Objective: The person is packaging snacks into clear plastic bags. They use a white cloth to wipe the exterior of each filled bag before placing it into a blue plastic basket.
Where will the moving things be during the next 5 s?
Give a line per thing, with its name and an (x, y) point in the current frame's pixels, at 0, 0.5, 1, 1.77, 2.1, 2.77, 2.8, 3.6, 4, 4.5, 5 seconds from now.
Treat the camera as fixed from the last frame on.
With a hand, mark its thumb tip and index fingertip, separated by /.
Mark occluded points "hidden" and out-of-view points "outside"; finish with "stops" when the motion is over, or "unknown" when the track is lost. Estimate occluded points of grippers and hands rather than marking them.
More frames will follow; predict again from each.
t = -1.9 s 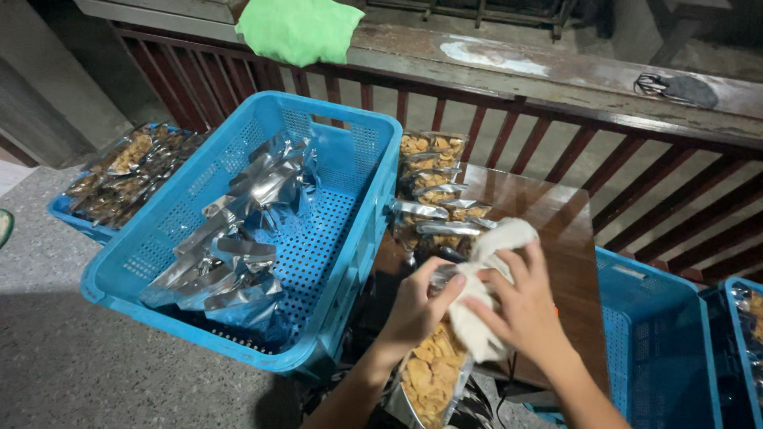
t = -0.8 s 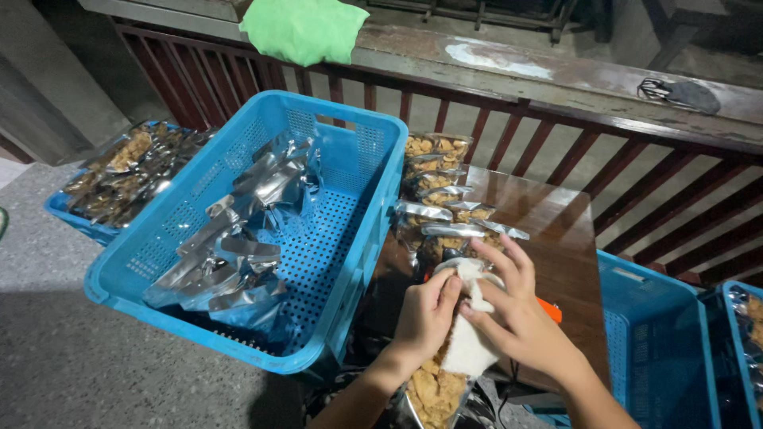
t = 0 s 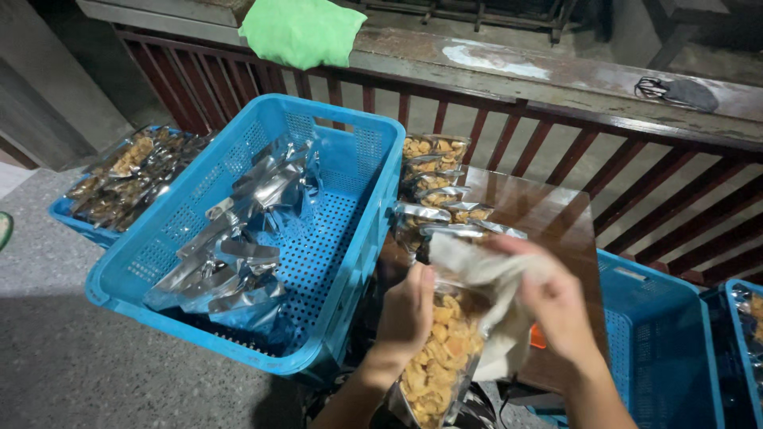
white cloth: (501, 298) (470, 316) (485, 307) (489, 301) (472, 284) (441, 304) (441, 300) (513, 339) (556, 374) (601, 325) (546, 317)
clear and foil snack bag: (439, 355) (436, 363) (443, 353) (454, 292) (450, 313) (417, 254) (417, 254) (453, 276) (507, 264) (586, 256) (525, 259)
left hand: (428, 272)/(431, 278) (440, 279)/(445, 275) (432, 274)/(436, 279) (458, 277)/(452, 255) (448, 287)/(454, 261) (408, 266)/(417, 246) (409, 266)/(418, 245) (442, 248)/(443, 235) (551, 295)/(563, 253) (573, 243)/(572, 202) (516, 247)/(511, 243)
right hand: (525, 283)/(505, 245) (457, 299)/(458, 281) (485, 302)/(481, 286) (486, 318)/(471, 288) (472, 280)/(482, 228) (439, 331)/(442, 301) (441, 329)/(442, 295) (517, 315)/(536, 296) (552, 300)/(572, 256) (631, 263)/(629, 244) (543, 259)/(547, 246)

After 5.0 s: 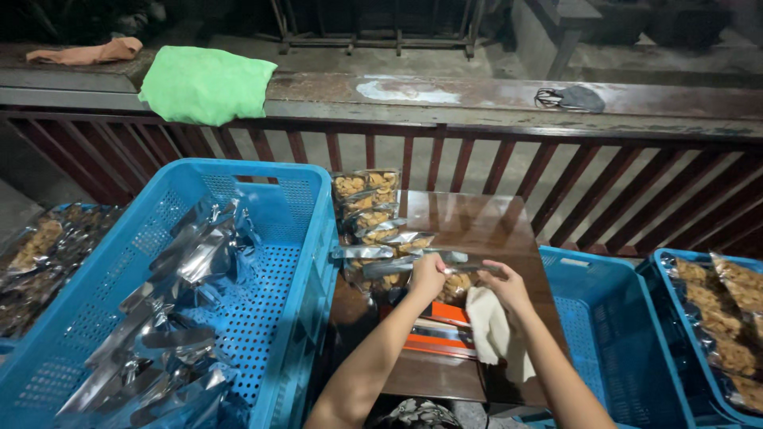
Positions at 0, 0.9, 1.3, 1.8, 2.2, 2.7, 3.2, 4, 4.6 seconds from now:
white cloth: (495, 330) (404, 346) (356, 348) (261, 350) (311, 341) (426, 312) (467, 386) (435, 401) (443, 396)
clear and foil snack bag: (179, 348) (179, 348) (179, 348) (188, 329) (197, 311) (355, 308) (407, 416) outside outside
left hand: (452, 268)/(445, 266) (385, 303)/(388, 289) (267, 294)/(283, 270) (200, 334)/(205, 330) (187, 281)/(179, 280) (307, 303)/(295, 296) (388, 330)/(386, 329) (403, 336)/(393, 331) (395, 339)/(413, 331)
right hand: (479, 273)/(480, 260) (418, 330)/(400, 300) (367, 303)/(344, 307) (201, 331)/(185, 317) (285, 303)/(271, 286) (407, 300)/(398, 279) (456, 365)/(451, 349) (432, 396)/(425, 355) (437, 371)/(439, 323)

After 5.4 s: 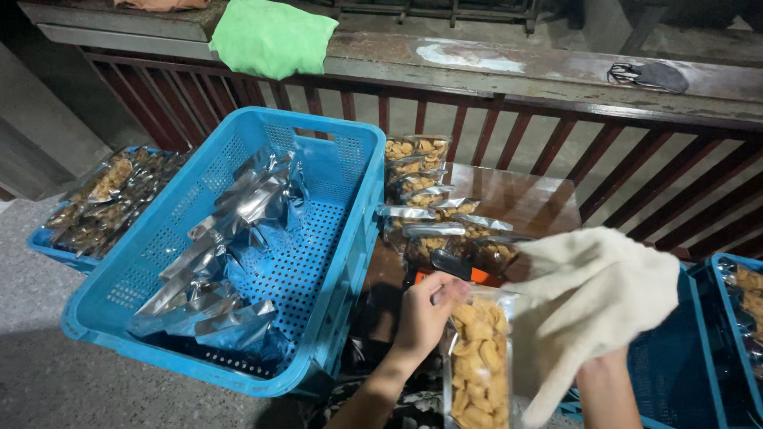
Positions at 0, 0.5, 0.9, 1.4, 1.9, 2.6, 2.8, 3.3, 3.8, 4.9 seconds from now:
white cloth: (590, 304) (545, 319) (491, 330) (476, 335) (485, 320) (573, 279) (479, 329) (496, 333) (500, 341) (448, 296)
clear and foil snack bag: (478, 360) (443, 354) (443, 372) (442, 383) (447, 375) (462, 352) (455, 371) (453, 359) (458, 328) (432, 296)
left hand: (459, 281)/(459, 283) (452, 287)/(446, 278) (459, 297)/(463, 284) (456, 293)/(467, 284) (464, 290)/(469, 273) (452, 277)/(452, 292) (464, 288)/(462, 292) (448, 285)/(458, 282) (430, 242)/(441, 252) (447, 300)/(430, 259)
right hand: (585, 278)/(588, 257) (517, 314)/(523, 289) (495, 298)/(495, 283) (469, 319)/(475, 299) (474, 313)/(480, 292) (558, 276)/(561, 261) (485, 305)/(490, 280) (496, 311)/(496, 294) (501, 316)/(483, 302) (446, 300)/(463, 251)

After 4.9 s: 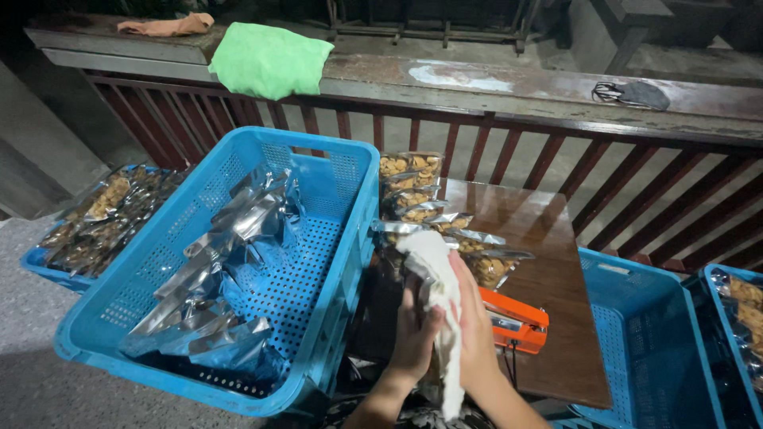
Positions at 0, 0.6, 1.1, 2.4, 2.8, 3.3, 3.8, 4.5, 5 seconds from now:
white cloth: (441, 304) (466, 346) (470, 324) (538, 340) (514, 321) (504, 318) (452, 298) (343, 284) (351, 284)
clear and foil snack bag: (426, 304) (435, 279) (437, 308) (540, 264) (496, 250) (467, 252) (442, 258) stops
left hand: (440, 308)/(424, 268) (413, 273)/(408, 255) (413, 285)/(453, 272) (536, 262)/(552, 238) (483, 241)/(494, 228) (444, 245)/(449, 239) (477, 285)/(473, 269) (323, 242)/(339, 217) (260, 311)/(254, 304)
right hand: (439, 307)/(455, 259) (486, 332)/(481, 311) (446, 328)/(446, 296) (525, 286)/(524, 274) (487, 268)/(493, 260) (475, 264)/(480, 235) (476, 275)/(489, 233) (364, 263)/(359, 255) (375, 251)/(348, 224)

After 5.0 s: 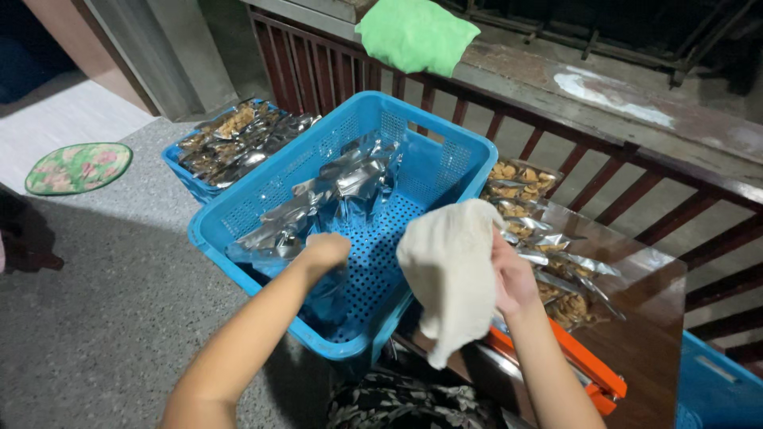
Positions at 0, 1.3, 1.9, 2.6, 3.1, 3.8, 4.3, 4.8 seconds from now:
white cloth: (453, 274) (552, 386) (572, 330) (547, 340) (534, 335) (547, 344) (533, 338) (558, 365)
clear and foil snack bag: (324, 286) (520, 379) (502, 377) (509, 387) (510, 386) (500, 382) (493, 388) (506, 377)
left hand: (344, 265)/(340, 257) (545, 314)/(532, 300) (514, 299)/(507, 295) (512, 317)/(520, 320) (507, 313)/(517, 321) (498, 304)/(513, 310) (507, 325)/(517, 318) (506, 306)/(513, 305)
right hand: (487, 252)/(469, 217) (565, 359)/(559, 338) (566, 371)/(560, 345) (541, 339)/(528, 319) (539, 348)/(527, 325) (540, 348)/(547, 327) (525, 343)/(527, 307) (551, 339)/(547, 310)

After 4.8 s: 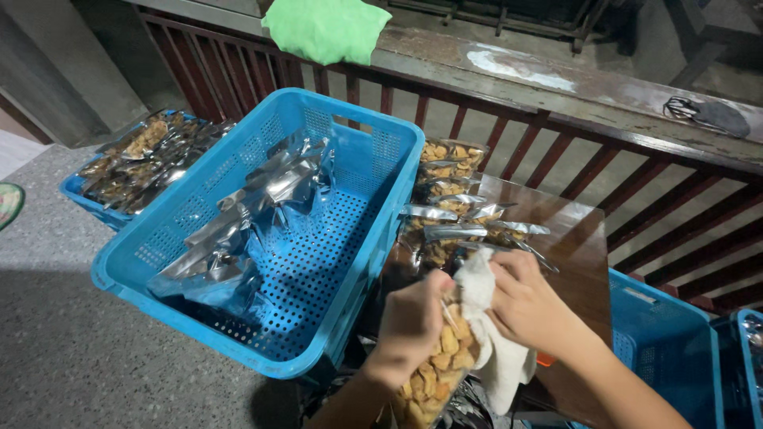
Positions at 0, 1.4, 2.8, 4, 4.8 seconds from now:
white cloth: (491, 334) (500, 316) (442, 318) (453, 308) (494, 296)
clear and foil snack bag: (436, 361) (478, 280) (412, 237) (445, 247) (438, 250)
left hand: (437, 287)/(445, 285) (459, 264)/(441, 224) (400, 264)/(402, 244) (432, 258)/(434, 227) (433, 232)/(441, 220)
right hand: (483, 310)/(474, 284) (476, 309)/(476, 285) (443, 325)/(470, 268) (441, 294)/(477, 253) (459, 249)/(454, 231)

